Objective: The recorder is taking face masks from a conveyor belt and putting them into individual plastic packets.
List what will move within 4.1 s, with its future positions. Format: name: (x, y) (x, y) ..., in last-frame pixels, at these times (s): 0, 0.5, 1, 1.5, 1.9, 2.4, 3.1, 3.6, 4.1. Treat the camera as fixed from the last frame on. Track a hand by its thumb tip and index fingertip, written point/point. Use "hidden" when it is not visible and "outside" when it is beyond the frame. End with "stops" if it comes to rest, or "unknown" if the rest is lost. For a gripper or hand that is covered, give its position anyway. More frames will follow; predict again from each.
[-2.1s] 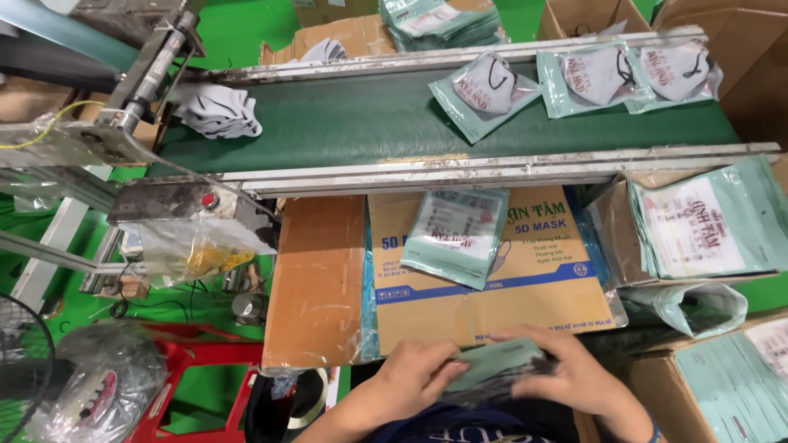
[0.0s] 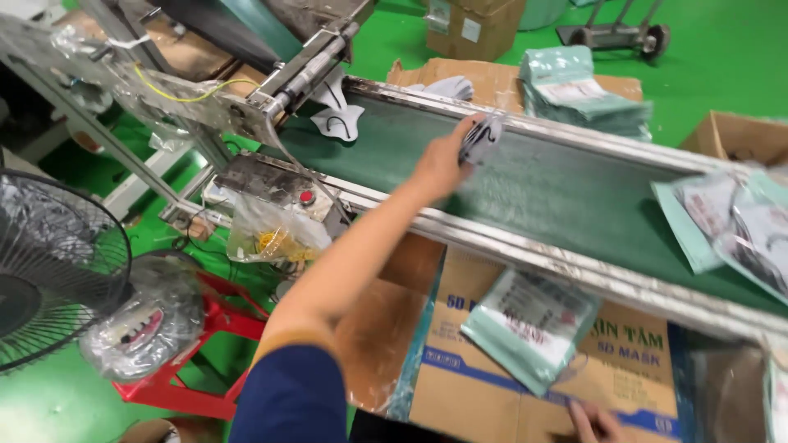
stack of grey face masks: (480, 140) (486, 415) (448, 409) (478, 423) outside (468, 439) (437, 392) (496, 387) outside
teal plastic mask packet: (529, 327) (529, 327) (529, 327) (529, 327) (529, 327) (523, 324) (532, 367) (502, 361) outside
left hand: (466, 169)/(476, 129) (446, 406)/(453, 309) (434, 400)/(439, 356) (447, 418)/(448, 376) (416, 415)/(433, 383) (468, 419)/(481, 378) (452, 369)/(464, 350) (464, 379)/(480, 365) outside/(487, 437)
right hand: (580, 375)/(582, 372) (496, 398)/(502, 372) (457, 431)/(470, 370) (469, 436)/(474, 390) (463, 436)/(464, 401) (508, 350)/(509, 343) (481, 372)/(481, 355) (457, 426)/(459, 381) outside/(513, 433)

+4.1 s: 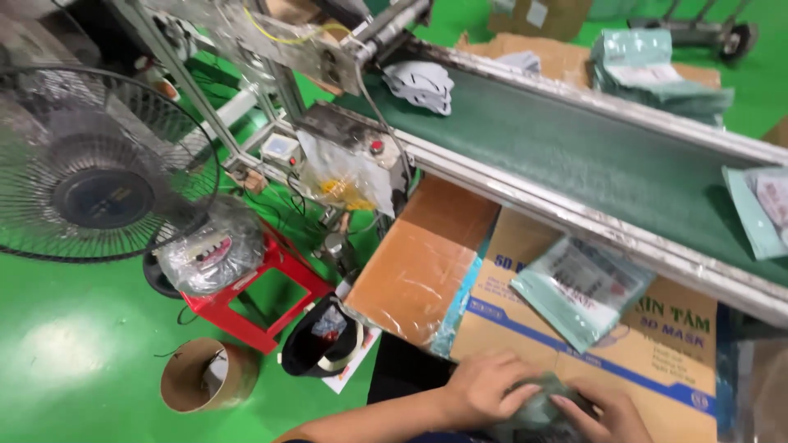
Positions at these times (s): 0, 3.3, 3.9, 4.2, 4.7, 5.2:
stack of grey face masks: (550, 418) (763, 254) stops
teal plastic mask packet: (544, 410) (759, 245) stops
stack of grey face masks: (419, 86) (484, 132) (548, 285) (523, 325) (486, 342) (498, 332)
left hand: (533, 400)/(535, 382) (479, 134)/(502, 130) (508, 300)/(506, 230) (493, 368)/(513, 313) (476, 357)/(485, 318) (478, 365)/(489, 299)
right hand: (554, 410)/(553, 392) (634, 377)/(637, 368) (538, 334)/(552, 313) (522, 362)/(535, 328) (516, 361)/(524, 340) (493, 369)/(513, 328)

